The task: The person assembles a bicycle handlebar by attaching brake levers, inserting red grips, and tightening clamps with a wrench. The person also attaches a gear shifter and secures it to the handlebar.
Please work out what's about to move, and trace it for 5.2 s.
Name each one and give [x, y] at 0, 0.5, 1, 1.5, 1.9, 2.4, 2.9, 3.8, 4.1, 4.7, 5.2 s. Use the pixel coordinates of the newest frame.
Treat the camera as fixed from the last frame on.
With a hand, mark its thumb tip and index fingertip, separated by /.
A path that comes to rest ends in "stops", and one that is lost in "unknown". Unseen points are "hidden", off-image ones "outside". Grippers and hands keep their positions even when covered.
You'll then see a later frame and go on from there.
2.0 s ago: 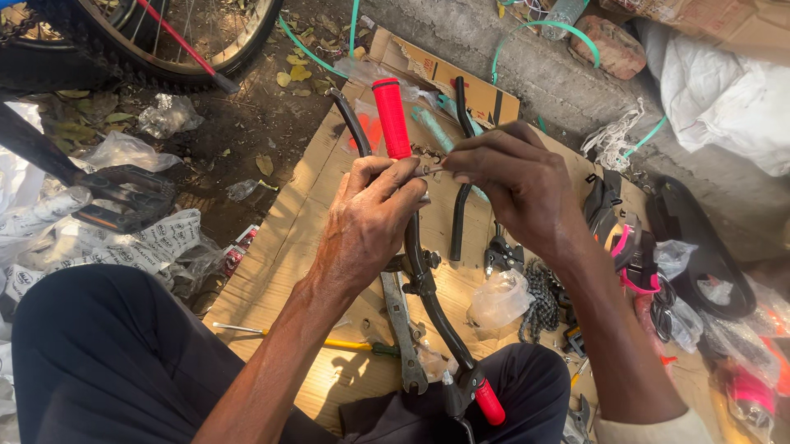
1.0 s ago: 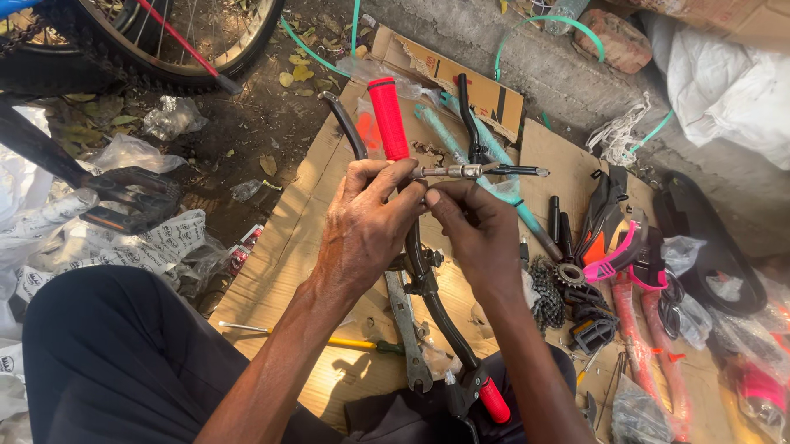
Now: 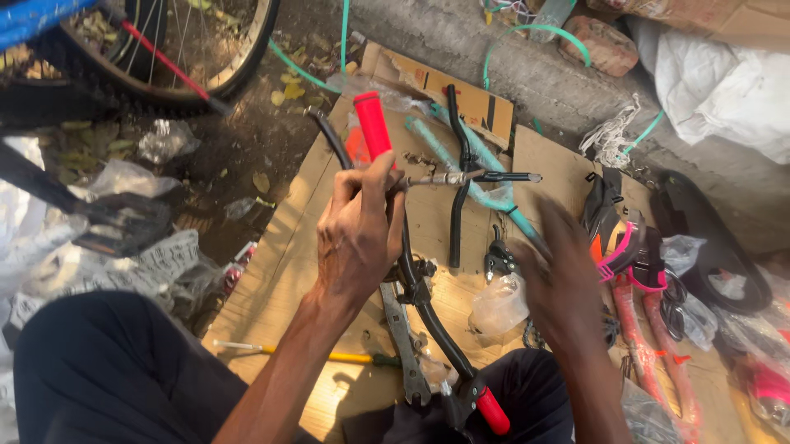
black handlebar with red grips: [416, 291] [415, 290] [410, 291] [411, 289] [416, 291] [409, 300] [407, 297] [402, 297] [398, 296] [404, 299] [405, 293]
silver T-handle socket wrench: [449, 179] [445, 181] [445, 185] [444, 182] [449, 182] [423, 199] [433, 218] [434, 201] [420, 191] [428, 199] [437, 215]
left hand: [403, 196]/[390, 153] [340, 136]/[380, 140] [322, 139]/[368, 128] [306, 143]/[354, 140] [356, 143]/[363, 134] [338, 152]/[368, 158] [335, 154]/[371, 159] [334, 159]/[369, 165] [326, 158]/[362, 162] [335, 157]/[368, 161] [334, 158]/[367, 160]
right hand: [518, 251]/[543, 207] [477, 189]/[442, 158] [474, 197]/[457, 170] [473, 198]/[459, 173] [464, 198]/[460, 177] [477, 264]/[441, 172] [437, 238]/[448, 180] [443, 232]/[428, 148] [408, 201]/[443, 185] [443, 214]/[437, 179] [448, 189]/[431, 170]

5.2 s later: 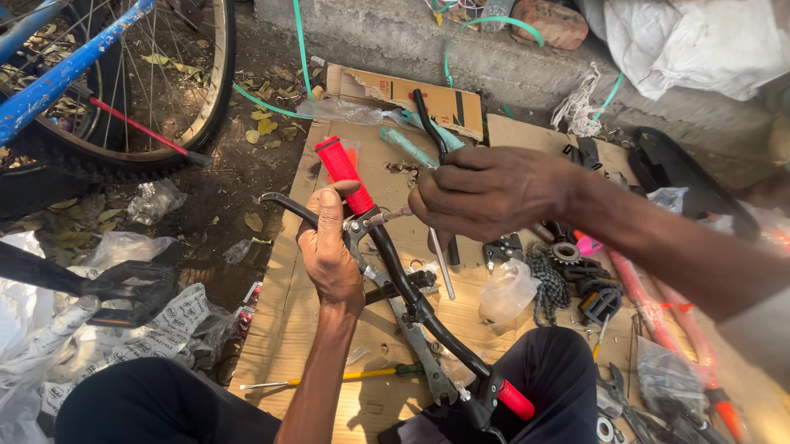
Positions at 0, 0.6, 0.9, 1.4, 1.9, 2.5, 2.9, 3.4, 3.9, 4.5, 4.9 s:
black handlebar with red grips: [416, 307] [421, 313] [419, 310] [406, 287] [402, 261] [439, 289] [468, 292] [400, 239] [377, 245] [360, 257] [353, 258]
silver T-handle socket wrench: [431, 228] [416, 203] [422, 197] [543, 282] [514, 314] [471, 285] [493, 300] [502, 328] [418, 273] [368, 226] [359, 230]
left hand: [324, 195]/[355, 189] [326, 191]/[357, 187] [329, 187]/[359, 184] [295, 156]/[335, 163] [332, 230]/[338, 235] [425, 323]/[396, 275] [398, 284]/[419, 249] [289, 194]/[330, 176] [239, 222]/[318, 198] [248, 229]/[317, 212] [250, 230]/[324, 206]
right hand: [436, 202]/[417, 188] [387, 224]/[403, 191] [395, 205]/[393, 195] [507, 307]/[501, 300] [469, 332]/[462, 325] [428, 297]/[426, 281] [449, 300]/[441, 282] [476, 324]/[459, 312] [435, 271]/[410, 264] [382, 243]/[369, 229] [382, 240]/[345, 211]

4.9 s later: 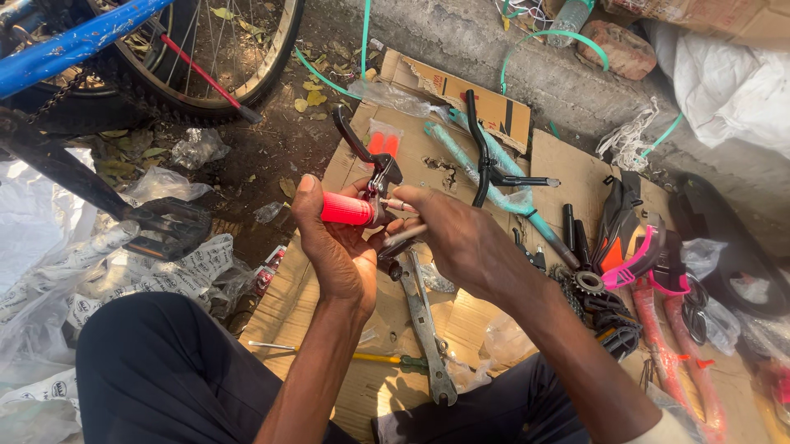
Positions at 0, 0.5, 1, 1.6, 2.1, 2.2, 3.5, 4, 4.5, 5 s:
black handlebar with red grips: [393, 239] [399, 236] [414, 231] [411, 233] [408, 223] [410, 228] [411, 232] [415, 226] [406, 233] [402, 243]
silver T-handle socket wrench: [405, 212] [419, 207] [442, 208] [439, 214] [416, 197] [431, 210] [443, 216] [441, 214] [417, 210] [448, 185]
left hand: [302, 189]/[372, 182] [303, 189]/[371, 180] [300, 187]/[369, 178] [299, 188]/[354, 176] [306, 182]/[356, 171] [302, 186]/[360, 171] [313, 198]/[371, 183] [313, 192]/[379, 180] [313, 209]/[381, 187] [313, 215]/[383, 191]
right hand: [425, 227]/[397, 190] [437, 156]/[409, 172] [458, 143]/[452, 142] [440, 301]/[440, 288] [417, 237]/[443, 194] [431, 157]/[438, 172] [449, 236]/[438, 248] [444, 266]/[449, 201] [431, 207]/[443, 223] [396, 218]/[391, 216]

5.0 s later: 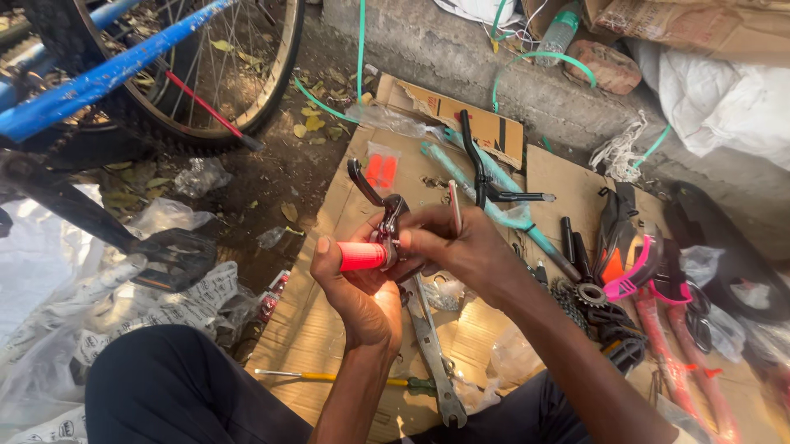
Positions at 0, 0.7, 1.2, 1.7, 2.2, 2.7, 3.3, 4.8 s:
black handlebar with red grips: [407, 266] [426, 241] [394, 212] [406, 219] [402, 216] [401, 217] [402, 217] [788, 285]
silver T-handle socket wrench: [453, 212] [458, 363] [465, 361] stops
left hand: [321, 244]/[386, 216] [307, 166]/[369, 171] [191, 130]/[287, 144] [193, 181]/[285, 166] [193, 186]/[280, 168] [191, 186]/[277, 170] [193, 184]/[280, 167] [241, 265]/[252, 273]
right hand: [402, 243]/[396, 240] [451, 356]/[470, 304] [501, 255]/[509, 233] [517, 243]/[523, 219] [512, 237]/[519, 210] [510, 237]/[518, 211] [511, 237]/[519, 212] [754, 394]/[760, 395]

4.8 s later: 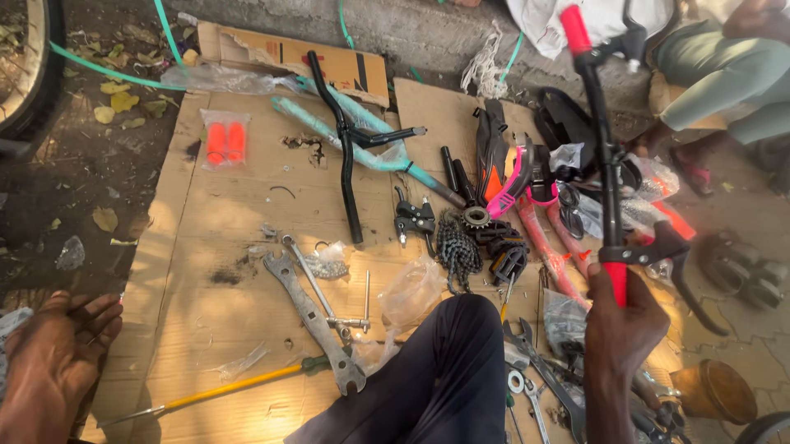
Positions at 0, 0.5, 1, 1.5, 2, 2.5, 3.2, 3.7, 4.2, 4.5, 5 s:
black handlebar with red grips: [609, 160] [574, 113] [486, 142] stops
bare black handlebar with stem: [347, 136] [347, 136] [347, 136] [343, 131] [391, 87] [260, 172] [133, 286] [124, 280] [191, 275] [193, 270] [184, 261]
teal bicycle fork: [385, 157] [385, 157] [385, 157] [385, 157] [385, 157] [385, 157] [366, 211] [386, 155] [407, 137] stops
black brake lever: [405, 217] [405, 217] [405, 217] [405, 217] [405, 217] [405, 217] [405, 217] [405, 217] [405, 217] [400, 218] [355, 195]
black brake lever: [425, 222] [425, 222] [425, 222] [425, 222] [425, 222] [425, 222] [425, 222] [425, 222] [425, 222] [420, 220] [394, 217]
left hand: [58, 296]/[83, 300] [58, 288]/[94, 294] [71, 276]/[109, 279] [77, 268]/[116, 269] [86, 256]/[124, 260] [78, 240]/[137, 229] [123, 259]/[155, 264] [103, 253]/[127, 265] [179, 259]/[200, 265] [177, 253]/[188, 293] [217, 255]/[239, 292]
right hand: [596, 266]/[603, 264] [557, 189]/[575, 191] [491, 204]/[511, 189] [338, 195]/[364, 193] [406, 163]/[422, 161] [318, 273]/[322, 251] [416, 203]/[409, 175] [455, 187]/[465, 178] [434, 190]/[440, 179] [399, 231]/[422, 213] [385, 218]/[392, 216]

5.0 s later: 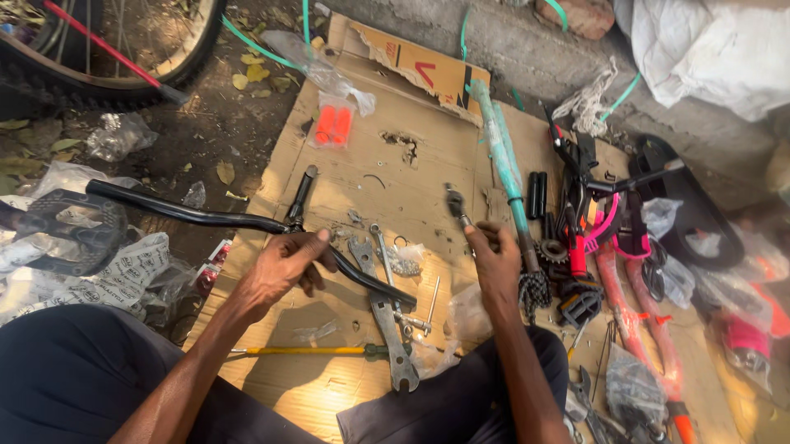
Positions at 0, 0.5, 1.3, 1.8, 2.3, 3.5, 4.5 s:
silver T-handle socket wrench: [422, 323] [422, 323] [425, 317] [426, 314] [448, 316] [343, 265] [395, 306]
black brake lever: [457, 206] [285, 222] [263, 204] [249, 192] [276, 214] [319, 197] [337, 190]
black brake lever: [481, 234] [336, 269] [284, 271] [290, 312] stops
left hand: [323, 232]/[327, 269] [293, 224]/[332, 206] [266, 207]/[295, 183] [277, 196]/[301, 190] [273, 194]/[304, 193] [327, 227]/[301, 209] [331, 216]/[305, 209]
right hand: [472, 233]/[475, 232] [372, 260]/[317, 264] [397, 313]/[398, 303] [420, 333]/[419, 314] [457, 300]/[454, 295] [351, 265]/[346, 257] [401, 311]/[397, 299]

